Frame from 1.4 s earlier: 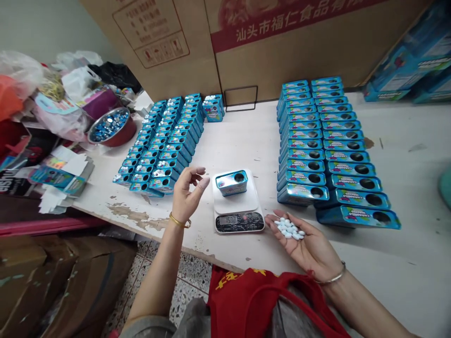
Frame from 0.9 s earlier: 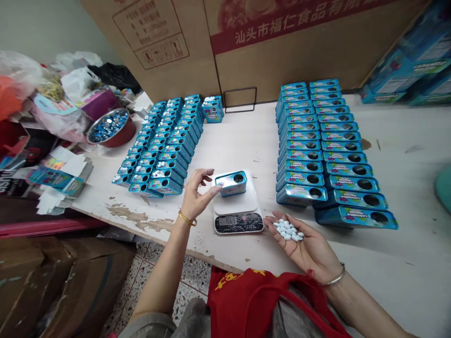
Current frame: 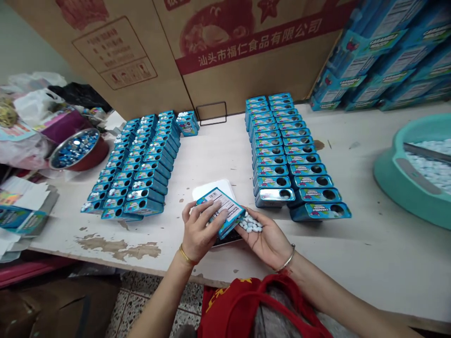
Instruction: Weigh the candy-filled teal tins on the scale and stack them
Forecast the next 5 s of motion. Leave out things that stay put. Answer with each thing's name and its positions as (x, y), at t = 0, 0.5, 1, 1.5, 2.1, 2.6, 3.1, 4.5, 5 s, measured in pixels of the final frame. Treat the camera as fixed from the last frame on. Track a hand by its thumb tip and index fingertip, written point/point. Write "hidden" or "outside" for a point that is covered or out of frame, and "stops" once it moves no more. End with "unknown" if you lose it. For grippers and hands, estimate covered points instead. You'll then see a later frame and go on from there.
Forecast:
teal candy tin: (222, 210) (214, 204) (211, 197) (211, 197) (211, 197) (211, 197) (211, 197) (280, 209) (278, 212)
handful of white candies: (250, 223) (251, 224) (265, 239) (271, 259) (264, 249) (248, 225) (268, 239) (273, 251) (273, 246)
left hand: (218, 222)/(231, 213) (215, 212)/(211, 197) (198, 207)/(188, 187) (265, 264)/(268, 256) (256, 255)/(259, 251) (225, 206)/(227, 204) (183, 196)/(184, 190) (287, 223)/(287, 203) (194, 121)/(189, 116)
right hand: (247, 210)/(241, 204) (248, 213)/(241, 208) (262, 230)/(252, 223) (260, 244)/(254, 239) (256, 235)/(250, 229) (247, 213)/(237, 207) (264, 229)/(253, 222) (267, 240)/(262, 238) unknown

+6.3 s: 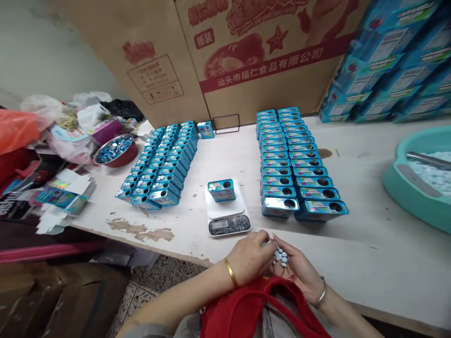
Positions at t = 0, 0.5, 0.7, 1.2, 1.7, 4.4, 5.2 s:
teal candy tin: (222, 191) (222, 191) (222, 191) (224, 191) (246, 121) stops
teal candy tin: (206, 130) (206, 130) (206, 130) (206, 130) (206, 130) (219, 168) (220, 187)
handful of white candies: (280, 256) (277, 252) (271, 242) (246, 225) (238, 217) (275, 231) (275, 243)
left hand: (275, 258)/(274, 249) (269, 250)/(270, 247) (265, 242)/(268, 241) (215, 192)/(217, 185) (226, 200)/(227, 196) (217, 167)/(215, 166) (196, 187)/(194, 187)
right hand: (270, 237)/(266, 239) (268, 237)/(264, 233) (263, 230)/(258, 226) (244, 216)/(235, 213) (237, 207)/(230, 205) (268, 222)/(263, 222) (269, 233)/(261, 230)

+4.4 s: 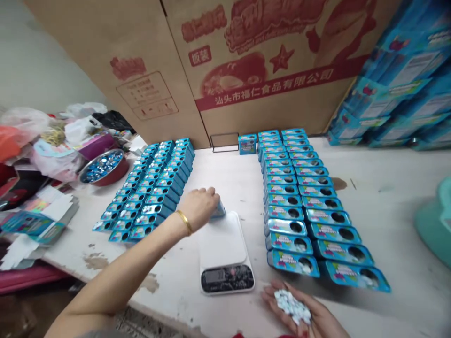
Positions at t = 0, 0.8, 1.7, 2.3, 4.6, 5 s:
teal candy tin: (217, 207) (219, 236) (228, 245) (211, 243) (223, 235) (213, 245)
handful of white candies: (292, 306) (294, 328) (249, 264) (243, 256) hidden hidden
left hand: (216, 206)/(213, 204) (188, 237)/(187, 234) (222, 256)/(238, 251) (212, 255)/(226, 252) (225, 249)/(218, 228) (214, 262)/(224, 259)
right hand: (282, 289)/(274, 286) (285, 311)/(272, 298) (246, 245)/(242, 240) (239, 240)/(235, 234) unknown

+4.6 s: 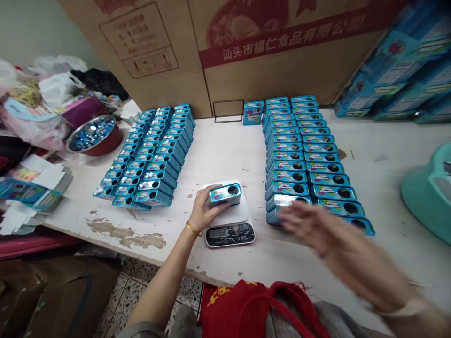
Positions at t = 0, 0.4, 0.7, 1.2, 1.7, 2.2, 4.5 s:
teal candy tin: (225, 194) (217, 202) (221, 205) (222, 196) (249, 120) stops
teal candy tin: (153, 198) (153, 198) (153, 198) (153, 198) (153, 198) (153, 198) (198, 196)
a few white candies: hidden (243, 213) (248, 215) (268, 238) (275, 262) (270, 262) (288, 270)
left hand: (228, 206)/(221, 188) (219, 214)/(230, 211) (219, 209)/(218, 198) (223, 206)/(213, 186) (273, 270)/(275, 263) (264, 262)/(269, 260) (200, 206)/(196, 203)

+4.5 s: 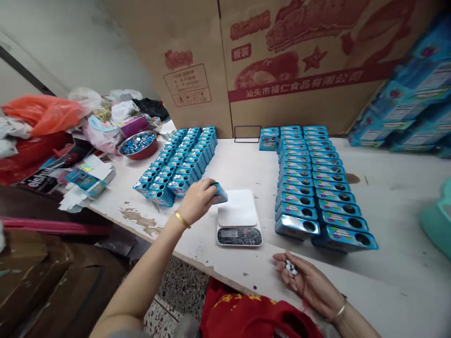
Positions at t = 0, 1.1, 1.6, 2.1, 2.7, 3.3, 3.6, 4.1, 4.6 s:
teal candy tin: (216, 193) (234, 198) stops
a few white candies: (290, 268) (291, 267) (281, 254) hidden hidden hidden hidden hidden hidden
right hand: (283, 253)/(277, 257) (284, 254)/(279, 260) (275, 245)/(273, 255) (264, 251)/(266, 244) (249, 252)/(249, 251) (227, 193)/(229, 191) (245, 203)/(245, 203) (251, 233)/(254, 237) (250, 228)/(252, 231)

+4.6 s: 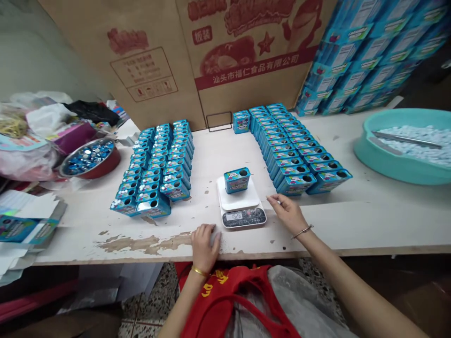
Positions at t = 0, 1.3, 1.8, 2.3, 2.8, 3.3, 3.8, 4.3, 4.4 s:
teal candy tin: (237, 179) (237, 179) (238, 136) (242, 122) stops
teal candy tin: (175, 189) (175, 189) (175, 190) (175, 192) (175, 193) (224, 178) (232, 179) stops
left hand: (218, 235)/(217, 230) (224, 207)/(219, 194) (235, 137)/(238, 126) (240, 131)/(239, 120) (178, 198)/(175, 189) (223, 178)/(219, 178) (217, 173)/(213, 171) (206, 204)/(206, 206) (206, 198)/(207, 200)
right hand: (268, 197)/(267, 202) (259, 198)/(255, 203) (254, 199)/(249, 198) (254, 207)/(254, 201) (250, 207)/(251, 203) (258, 198)/(258, 201) (265, 199)/(264, 202) (246, 170)/(251, 177) (235, 166)/(242, 172)

